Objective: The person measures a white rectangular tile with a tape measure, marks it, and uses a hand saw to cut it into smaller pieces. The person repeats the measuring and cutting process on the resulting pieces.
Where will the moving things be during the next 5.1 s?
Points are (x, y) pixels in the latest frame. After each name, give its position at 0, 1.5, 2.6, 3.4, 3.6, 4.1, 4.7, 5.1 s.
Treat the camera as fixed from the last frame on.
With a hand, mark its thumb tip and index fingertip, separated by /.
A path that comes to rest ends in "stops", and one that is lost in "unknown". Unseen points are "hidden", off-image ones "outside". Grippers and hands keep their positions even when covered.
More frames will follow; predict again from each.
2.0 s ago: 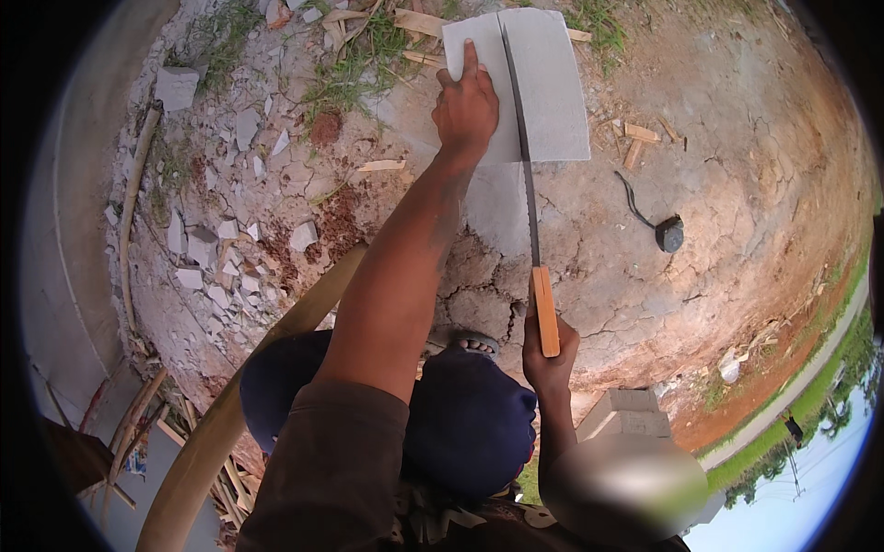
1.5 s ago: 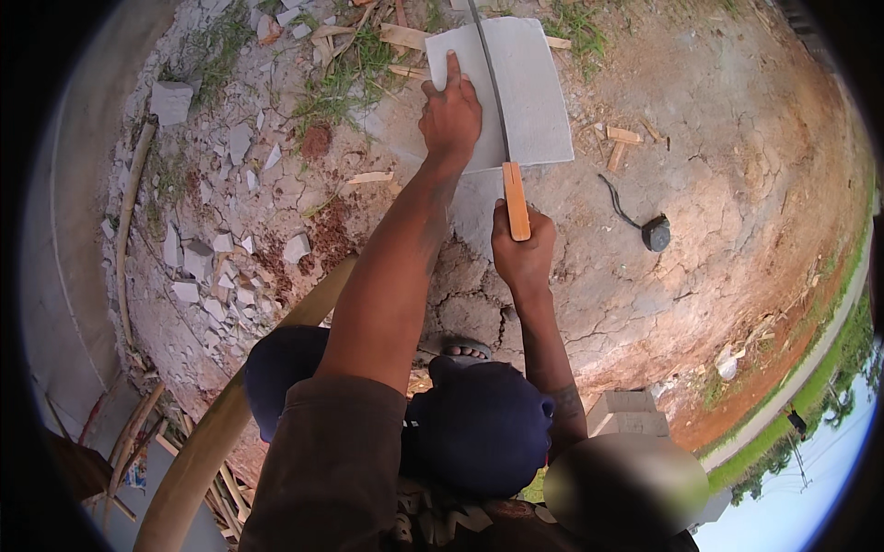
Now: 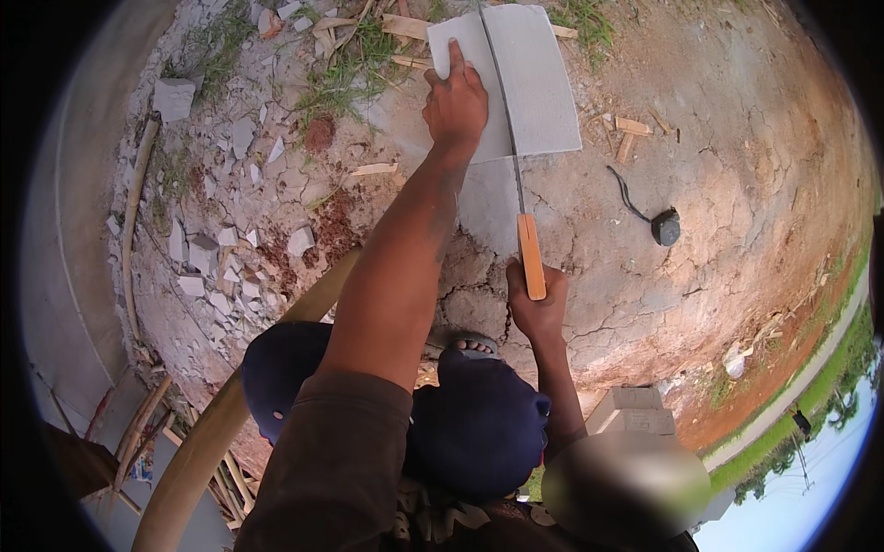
hand saw with orange handle: (518, 179) (520, 197) (524, 235) (519, 182) (521, 202) (518, 186) (520, 218) (527, 169)
white rectangular concrete block: (497, 86) (498, 91) (502, 89) (499, 89) (497, 90) (499, 93) (502, 94) (515, 94)
right hand: (511, 248)/(515, 270) (511, 274)/(514, 294) (512, 291)/(518, 313) (511, 259)/(517, 279) (512, 280)/(519, 303) (511, 265)/(518, 287) (515, 288)/(518, 307) (514, 232)/(521, 254)

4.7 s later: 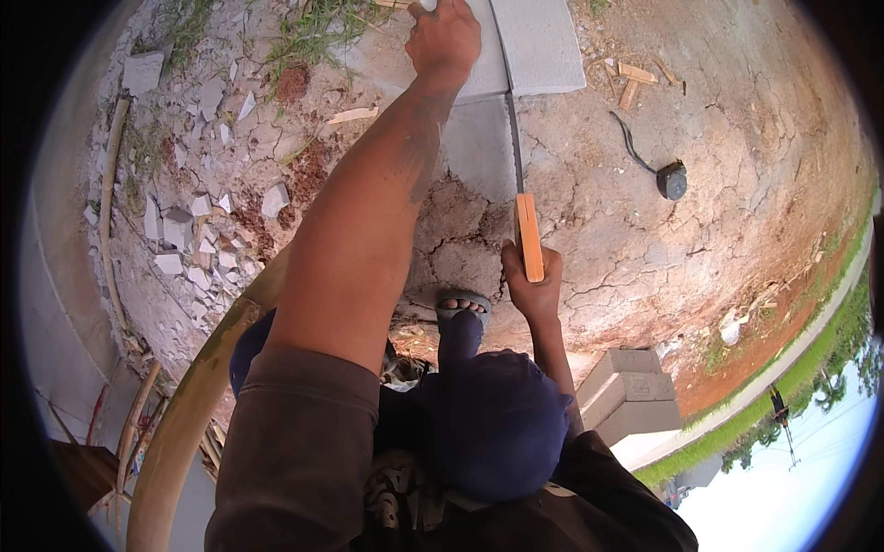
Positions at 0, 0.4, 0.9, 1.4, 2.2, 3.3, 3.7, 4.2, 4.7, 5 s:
hand saw with orange handle: (518, 163) (526, 109) (514, 127) (526, 161) (521, 137) (515, 111) (515, 118) (515, 143) (509, 146) (504, 189)
white rectangular concrete block: (497, 34) (512, 35) (491, 25) (498, 26) (502, 28) (496, 31) (495, 30) (490, 23) (477, 28) (473, 63)
left hand: (463, 7)/outside (470, 7)/outside (471, 4)/outside (468, 8)/outside (469, 1)/outside (462, 2)/outside (465, 2)/outside outside outside outside
right hand: (513, 240)/(516, 261) (512, 178)/(520, 202) (518, 197)/(524, 219) (516, 235)/(523, 257) (510, 215)/(520, 239) (502, 187)/(507, 205) (504, 196)/(513, 217) (506, 225)/(513, 239) (494, 227)/(500, 239) (489, 276)/(495, 283)

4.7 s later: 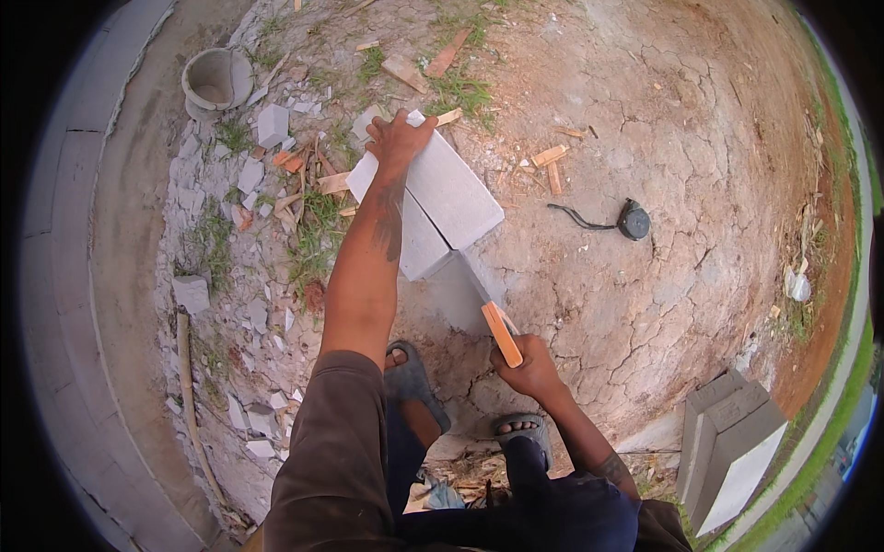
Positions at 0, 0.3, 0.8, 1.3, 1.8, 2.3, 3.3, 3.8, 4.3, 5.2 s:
hand saw with orange handle: (478, 287) (489, 323) (501, 336) (486, 318) (477, 308) (502, 348) (491, 334) (488, 328) (489, 334) (523, 374)
white rectangular concrete block: (418, 200) (429, 231) (439, 244) (431, 243) (435, 248) (438, 253) (434, 257) (436, 254) (438, 255) (431, 252)
left hand: (437, 123)/(406, 113) (441, 151)/(410, 138) (394, 222)/(365, 216) (390, 220)/(361, 212) (389, 222)/(360, 214) (385, 227)/(354, 216) (387, 219)/(355, 212) (385, 218)/(352, 210) (387, 219)/(358, 212) (381, 204)/(351, 200)
right hand: (496, 356)/(507, 363) (507, 396)/(517, 400) (508, 390)/(520, 400) (503, 378)/(516, 388) (494, 371)/(509, 382) (520, 410)/(532, 419) (513, 401)/(527, 412) (510, 395)/(524, 405) (511, 399)/(523, 409) (564, 467)/(574, 474)

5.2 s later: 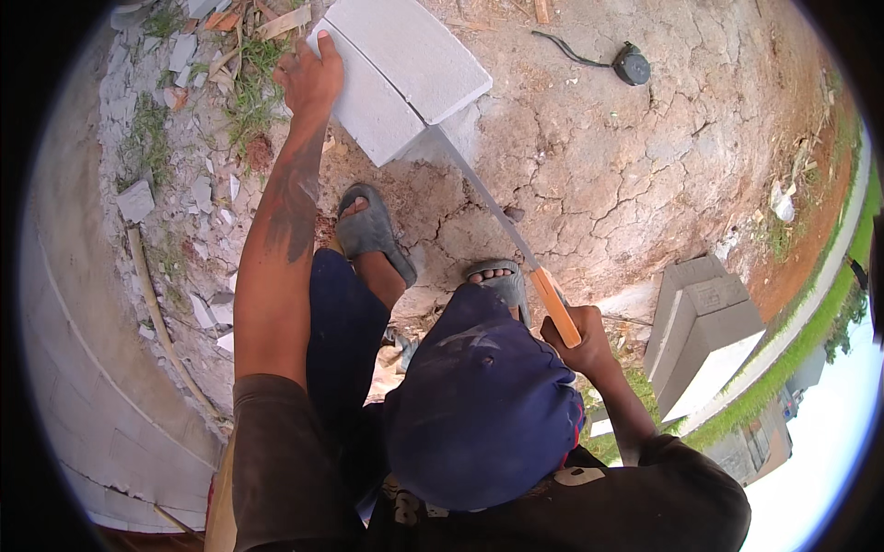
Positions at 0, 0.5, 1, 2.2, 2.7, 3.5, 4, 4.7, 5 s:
hand saw with orange handle: (500, 214) (601, 367) (610, 202) outside (646, 53) (604, 40) (588, 39) (651, 32) (573, 63)
white rectangular concrete block: (389, 83) (380, 74) (380, 89) (376, 75) (476, 77) (426, 100) (415, 105) (505, 50) (496, 65)
left hand: (327, 36)/(293, 42) (335, 34)/(315, 41) (330, 85)/(307, 79) (339, 92)/(332, 81) (432, 77)/(410, 56) (424, 104)/(394, 67) (431, 110)/(380, 85) (535, 58)/outside (545, 74)/outside
right hand: (549, 325)/(560, 334) (600, 402)/(612, 413) (614, 332)/(620, 345) (472, 71)/(484, 93) (588, 136)/(584, 155) (570, 155)/(577, 156) (551, 145)/(564, 140) (598, 159)/(595, 177) (559, 213)/(564, 216)

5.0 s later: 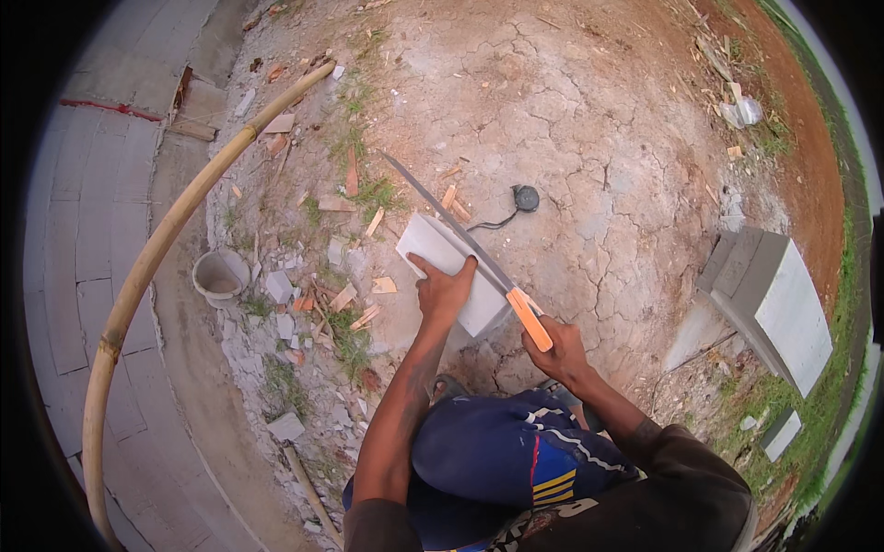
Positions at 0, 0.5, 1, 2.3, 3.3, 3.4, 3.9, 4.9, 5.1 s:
hand saw with orange handle: (472, 248) (498, 250) (489, 269) (502, 281) (476, 256) (481, 254) (483, 262) (582, 177) (572, 177)
left hand: (474, 260)/(404, 255) (445, 251)/(409, 241) stops
right hand: (524, 331)/(534, 330) (549, 343)/(555, 341) (539, 350)/(554, 354) (573, 371)/(578, 367) (541, 332)/(548, 331) (543, 326)/(552, 325) (548, 333)/(555, 329) (596, 265)/(603, 262) (584, 268)/(591, 263)

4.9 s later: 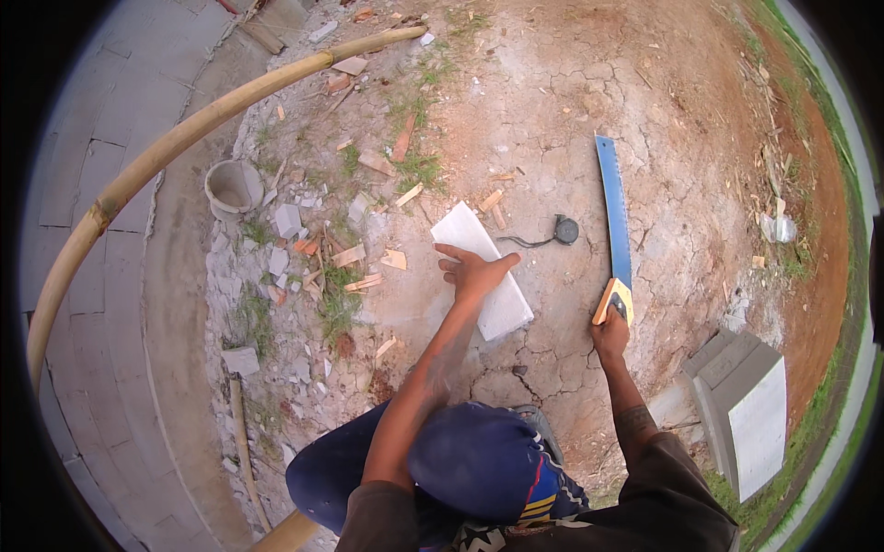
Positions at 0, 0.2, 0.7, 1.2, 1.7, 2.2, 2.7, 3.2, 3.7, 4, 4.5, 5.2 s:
hand saw with orange handle: (616, 232) (607, 228) (610, 235) (612, 234) (615, 229) (564, 265) (532, 282) (539, 286) (543, 308) (543, 282) (538, 303) (535, 286)
white rectangular concrete block: (481, 270) (470, 266) (462, 266) (469, 280) (474, 272) (474, 280) (474, 279) (472, 279) (470, 282) (474, 284) (465, 282) (464, 284)
left hand: (511, 262)/(433, 246) (490, 275)/(431, 226) (453, 299)/(479, 247) (479, 319)/(489, 263) (509, 295)/(488, 232) (519, 264)/(492, 240) (516, 260)/(491, 244) (519, 257)/(491, 247) (518, 256)/(488, 244) (520, 256)/(490, 247) (511, 251)/(479, 243) (509, 253)/(482, 242)
right hand: (599, 317)/(606, 316) (587, 315)/(595, 312) (582, 320)/(593, 315) (593, 319)/(602, 318) (588, 311)/(600, 322) (570, 365)/(576, 376) (547, 386)/(554, 394) (548, 375)/(560, 389) (555, 398)/(568, 413) (552, 373)/(565, 387) (558, 393)/(568, 400) (560, 376)/(575, 388)

